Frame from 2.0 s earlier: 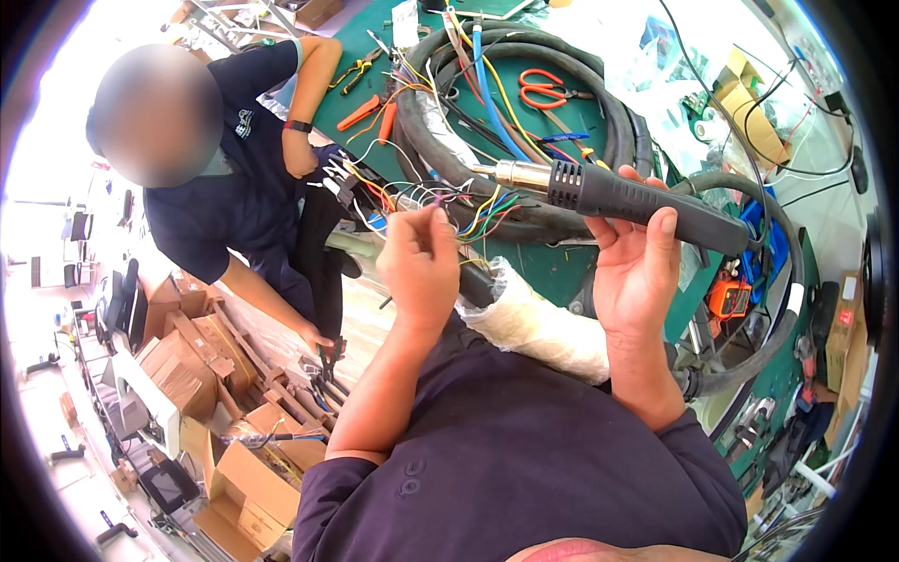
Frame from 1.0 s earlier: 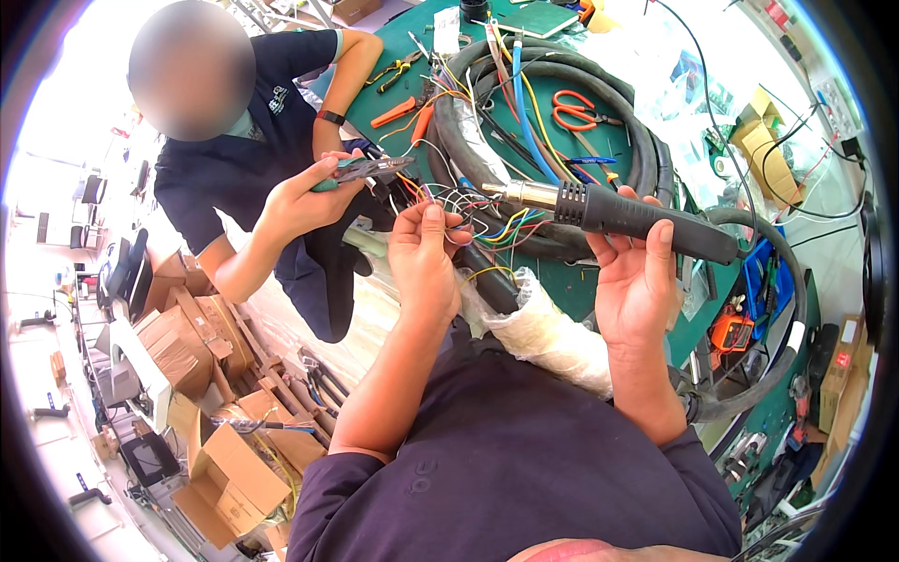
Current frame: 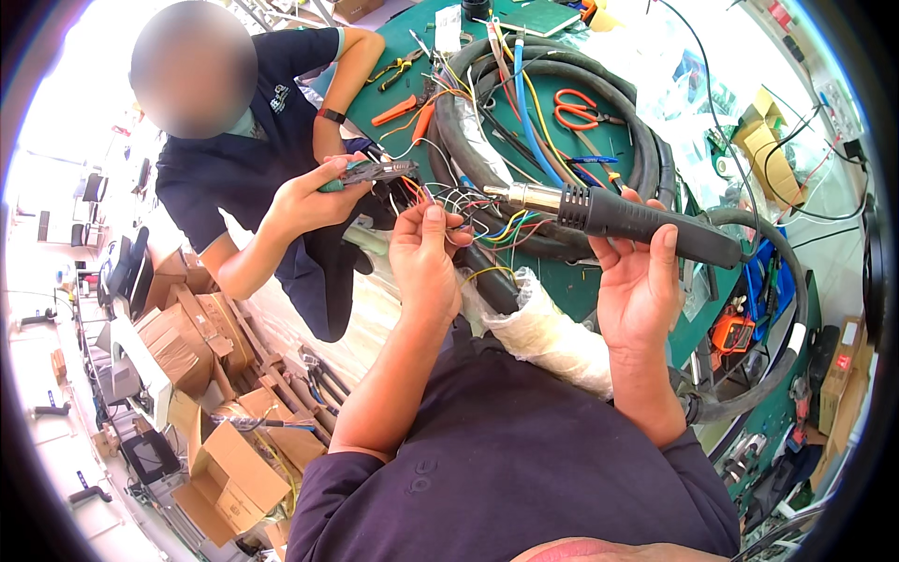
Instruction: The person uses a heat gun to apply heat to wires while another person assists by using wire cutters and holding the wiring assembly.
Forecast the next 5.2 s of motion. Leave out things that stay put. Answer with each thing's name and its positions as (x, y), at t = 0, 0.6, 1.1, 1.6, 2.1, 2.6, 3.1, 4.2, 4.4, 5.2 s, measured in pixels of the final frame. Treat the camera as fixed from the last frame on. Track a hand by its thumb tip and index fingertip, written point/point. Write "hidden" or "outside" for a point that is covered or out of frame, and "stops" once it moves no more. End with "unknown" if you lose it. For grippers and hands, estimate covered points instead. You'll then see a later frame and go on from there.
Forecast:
black heat gun with metal nozzle: (621, 218) (622, 218) (635, 222) (655, 234) (686, 245) (682, 247) (679, 247) (661, 248) (656, 246) (645, 235)
thin purple wire: (428, 197) (429, 197) (430, 197) (426, 200) (516, 199) stops
thin yellow wire with black sleeve: (489, 270) (489, 270) (489, 270) (489, 270) (489, 270) (489, 270) (489, 270) (456, 260) (461, 252) (466, 256)
right hand: (676, 231)/(649, 198) (679, 234)/(653, 202) (689, 238)/(668, 211) (707, 245)/(685, 220) (733, 253)/(710, 234) (729, 255)/(707, 235) (725, 257)/(705, 231) (717, 254)/(689, 228) (715, 252)/(685, 226) (705, 244)/(674, 218)

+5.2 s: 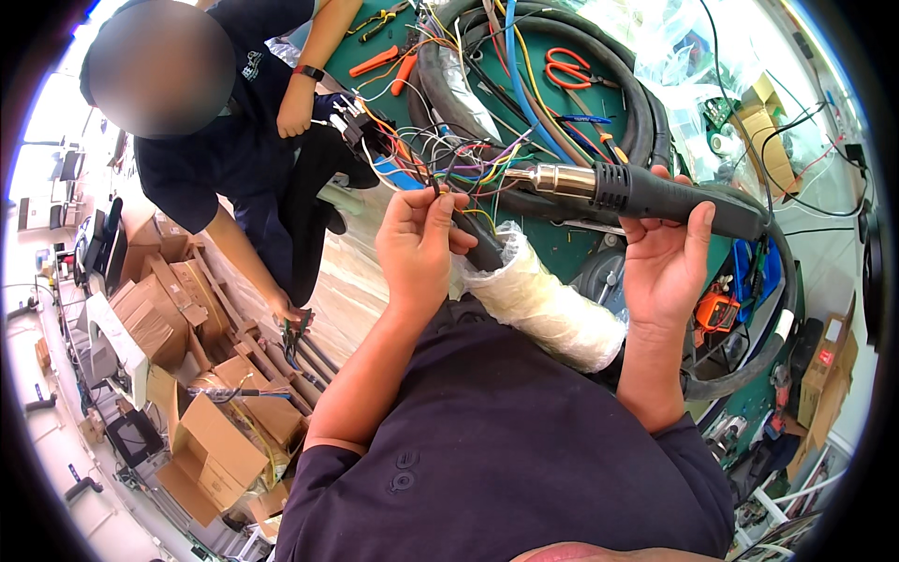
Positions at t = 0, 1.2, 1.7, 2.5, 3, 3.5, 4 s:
black heat gun with metal nozzle: (646, 194) (628, 199) (599, 192) (591, 191) (592, 191) (600, 191) (594, 181)
right hand: (712, 210)/(679, 179) (697, 214)/(664, 179) (664, 210)/(639, 174) (653, 205)/(630, 172) (657, 205)/(630, 172) (662, 201)/(638, 172) (659, 191)/(626, 165)

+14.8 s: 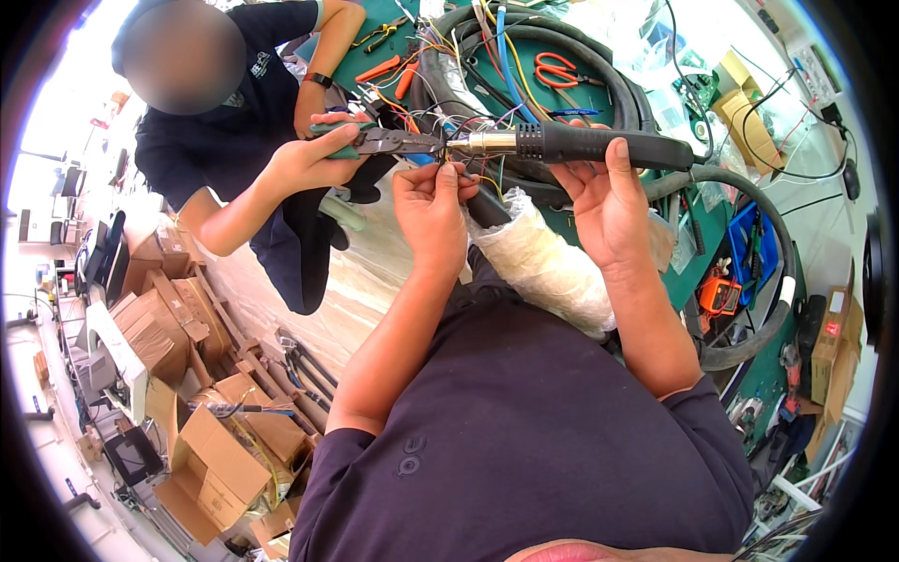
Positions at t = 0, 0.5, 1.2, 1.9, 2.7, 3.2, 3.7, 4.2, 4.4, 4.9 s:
black heat gun with metal nozzle: (572, 145) (570, 145) (611, 127) (657, 109) (471, 48) (473, 44) (479, 43) (466, 44) (467, 45) (480, 40)
thin yellow wire with black sleeve: (443, 160) (445, 160) (445, 160) (483, 160) stops

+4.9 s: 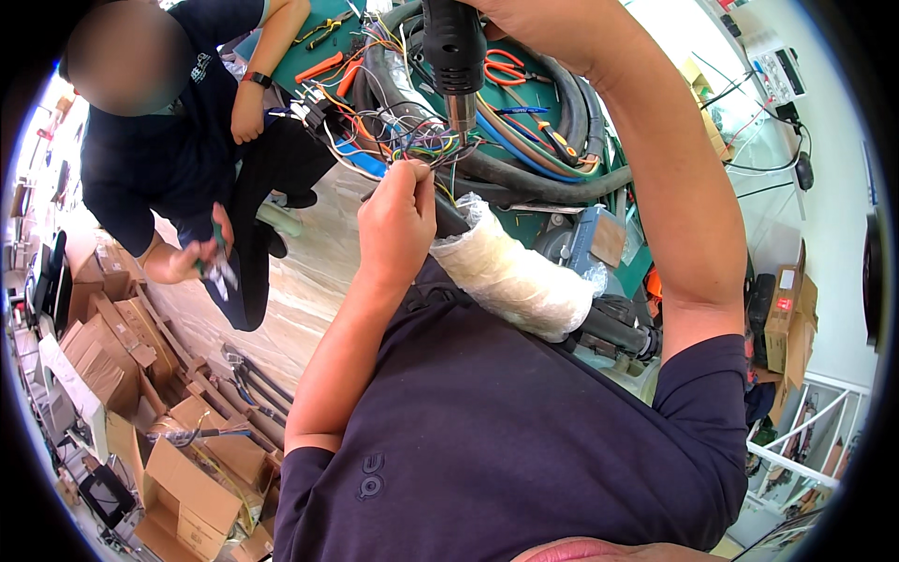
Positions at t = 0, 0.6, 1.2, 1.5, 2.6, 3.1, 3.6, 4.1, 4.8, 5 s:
black heat gun with metal nozzle: (455, 38) (465, 36) (616, 65) (623, 137) (593, 163) (588, 167) (585, 166) (586, 169) (588, 172) (599, 170)
thin yellow wire with black sleeve: (434, 164) (434, 166) (395, 173) (392, 174) hidden (395, 177) (430, 183) stops
thin black wire with sleeve: hidden hidden hidden hidden hidden hidden hidden (373, 204) (399, 146) (405, 129)
left hand: (430, 177)/(423, 176) (431, 178)/(424, 174) (398, 178)/(388, 182) (395, 179)/(382, 182) unknown
right hand: outside outside (695, 43)/(650, 25) (699, 125)/(660, 105) (643, 155)/(611, 147) (639, 158)/(610, 150) (638, 158)/(603, 151) (635, 160)/(605, 151) (639, 165)/(608, 157) (647, 167)/(619, 158)

